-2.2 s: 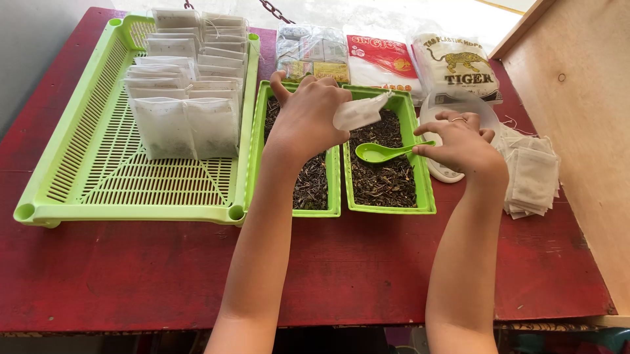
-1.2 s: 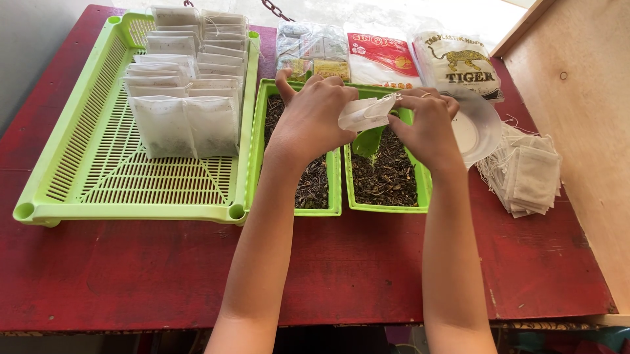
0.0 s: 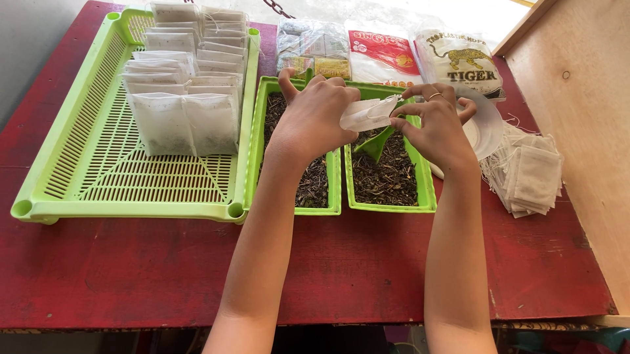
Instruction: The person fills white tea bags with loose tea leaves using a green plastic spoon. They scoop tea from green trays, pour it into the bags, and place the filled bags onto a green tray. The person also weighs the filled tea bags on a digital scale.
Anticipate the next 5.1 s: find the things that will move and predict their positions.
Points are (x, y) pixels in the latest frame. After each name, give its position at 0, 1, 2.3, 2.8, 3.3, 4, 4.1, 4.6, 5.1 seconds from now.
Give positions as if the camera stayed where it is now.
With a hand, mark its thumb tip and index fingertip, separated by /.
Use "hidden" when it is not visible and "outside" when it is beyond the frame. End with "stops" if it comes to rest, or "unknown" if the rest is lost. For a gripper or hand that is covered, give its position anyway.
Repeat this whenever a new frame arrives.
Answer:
green plastic spoon: (381, 140) (436, 113) (444, 73) (393, 136) (386, 154) stops
white tea bag: (367, 114) (355, 127) (358, 97) (346, 86) (355, 85) (368, 71) (373, 68) (394, 64) (407, 65)
left hand: (352, 132)/(356, 105) (336, 148)/(333, 130) (361, 117)/(346, 118) (341, 107)/(325, 98) (353, 109)/(340, 100) (397, 111)/(362, 84) (393, 119)/(357, 80) (382, 111)/(365, 109) (374, 107)/(377, 109)
right hand: (392, 123)/(393, 120) (490, 77)/(482, 85) (502, 73)/(492, 83) (419, 109)/(422, 109) (427, 121)/(426, 118) (392, 101)/(395, 100) (402, 93)/(408, 92) (387, 121)/(396, 86) (382, 121)/(393, 106)

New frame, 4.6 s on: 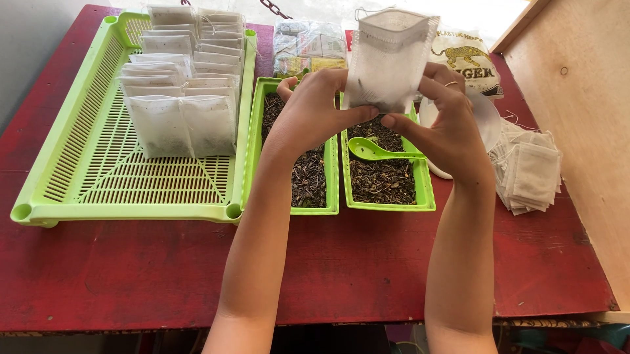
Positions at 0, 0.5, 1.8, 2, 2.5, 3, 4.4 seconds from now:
white tea bag: (388, 63) (401, 63) (414, 66) (409, 71) (405, 88) (393, 104) (382, 120)
left hand: (377, 110)/(360, 109) (369, 106)/(372, 108) (378, 108)/(379, 110) (370, 112)/(368, 117) (382, 141)/(375, 112) (384, 125)/(374, 123) (383, 104)/(376, 90)
right hand: (382, 119)/(390, 85) (377, 120)/(387, 105) (382, 112)/(385, 108) (384, 119)/(389, 105) (385, 102)/(397, 95) (403, 97)/(404, 91) (401, 102)/(402, 94)

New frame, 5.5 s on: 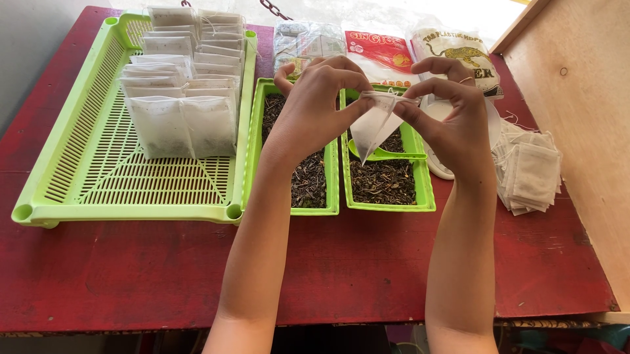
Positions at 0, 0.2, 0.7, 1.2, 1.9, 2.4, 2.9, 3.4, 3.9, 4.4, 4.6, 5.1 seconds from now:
green plastic spoon: (382, 154) (382, 154) (382, 154) (382, 153) (375, 133) (381, 142) (412, 126) (427, 116) (438, 104) (430, 94) stops
white tea bag: (376, 122) (374, 123) (377, 115) (372, 108) (372, 107) (371, 109) (366, 115) (360, 119) (362, 130) (367, 128) (367, 127) (364, 123)
left hand: (378, 99)/(371, 104) (396, 139)/(385, 96) (365, 139)/(366, 135) (342, 126)/(353, 108) (343, 125)/(354, 105) (341, 125)/(352, 107) (337, 131)/(341, 126) (323, 131)/(333, 134) (327, 141)/(337, 144) (342, 145)/(341, 149) (342, 145)/(340, 149) (346, 143)/(336, 146)
right hand: (393, 104)/(403, 102) (392, 109)/(404, 106) (417, 109)/(408, 96) (410, 158)/(409, 153) (402, 110)/(405, 107) (394, 122)/(396, 121) (431, 100)/(436, 98) (459, 88)/(466, 86) (490, 73)/(483, 79) (472, 63)/(468, 76) (474, 63)/(470, 75) (475, 62)/(472, 73)

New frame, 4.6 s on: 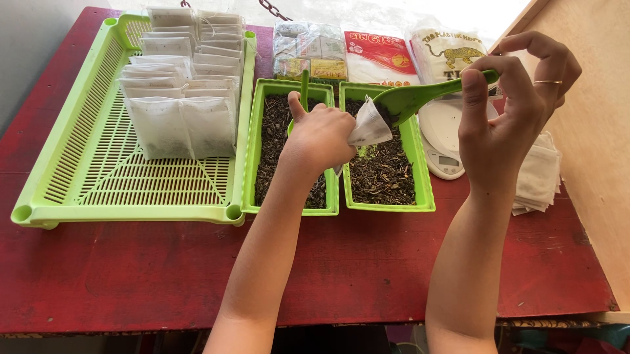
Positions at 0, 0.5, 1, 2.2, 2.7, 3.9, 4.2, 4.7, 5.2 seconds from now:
green plastic spoon: (428, 93) (427, 92) (425, 111) (384, 144) stops
white tea bag: (366, 128) (364, 124) (356, 112) (375, 105) (386, 95) (387, 80) (391, 87) (393, 99) (385, 101)
left hand: (341, 146)/(340, 150) (345, 144)/(336, 147) (342, 132)/(328, 136) (382, 148)/(358, 101) (365, 126)/(347, 129) (378, 119)/(372, 99) (380, 132)/(371, 111) (382, 109)/(379, 104) (380, 89)/(361, 98)
right hand: (473, 64)/(469, 76) (474, 63)/(471, 74) (464, 82)/(471, 91) (394, 95)/(399, 87) (422, 83)/(421, 78) (374, 124)/(388, 118) (374, 125)/(387, 112) (379, 109)/(389, 105) (393, 101)/(393, 94)

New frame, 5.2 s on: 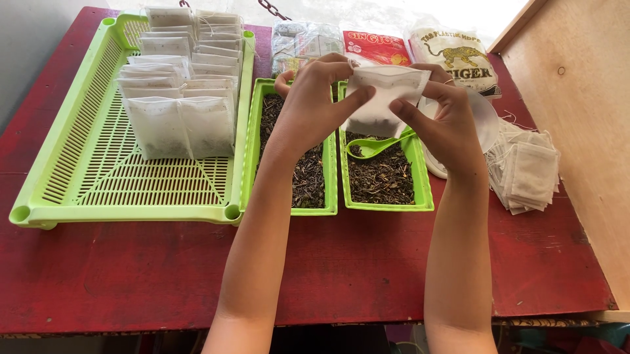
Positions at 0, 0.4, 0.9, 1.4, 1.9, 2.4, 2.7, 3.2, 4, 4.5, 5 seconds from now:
white tea bag: (383, 100) (372, 105) (364, 104) (397, 95) (472, 99) (471, 109) (467, 111) (462, 107) stops
left hand: (378, 88)/(359, 97) (368, 89)/(357, 96) (354, 90)/(348, 93) (387, 84)/(381, 84) (462, 78)/(457, 84) (455, 89)/(458, 95) (455, 90)/(457, 97) (447, 97)/(449, 87) (444, 97)/(445, 96) (440, 90)/(453, 92) (436, 103)/(458, 89)
right hand: (391, 100)/(391, 94) (398, 91)/(400, 91) (386, 93)/(391, 88) (421, 85)/(425, 80) (504, 89)/(508, 86) (499, 105)/(501, 102) (494, 109)/(497, 108) (500, 116)/(500, 109) (494, 119)/(492, 114) (478, 106)/(480, 90) (473, 104)/(474, 92)

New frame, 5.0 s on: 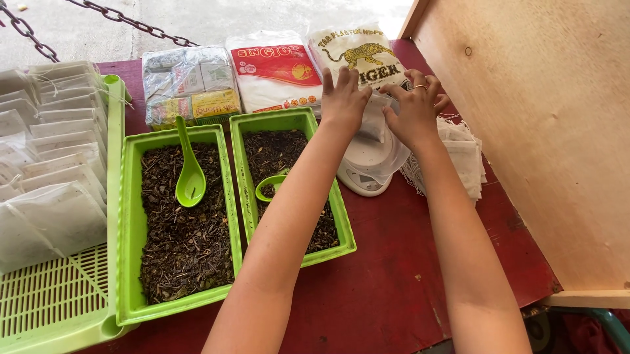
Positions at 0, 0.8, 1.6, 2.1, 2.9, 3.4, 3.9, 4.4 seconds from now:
white tea bag: (372, 116) (372, 124) (249, 101) (22, 225) (49, 245) (49, 245) (49, 245) hidden
left hand: (347, 113)/(366, 92) (364, 114)/(365, 105) (218, 85)/(220, 84) outside (33, 227)/(3, 209) (156, 149)/(153, 149) (403, 143)/(400, 145) (436, 162)/(434, 148)
right hand: (384, 108)/(381, 95) (390, 122)/(394, 115) (278, 87)/(283, 82) (59, 203)/(65, 194) (95, 219)/(108, 210) (229, 149)/(233, 144) (446, 134)/(444, 133) (467, 166)/(478, 163)

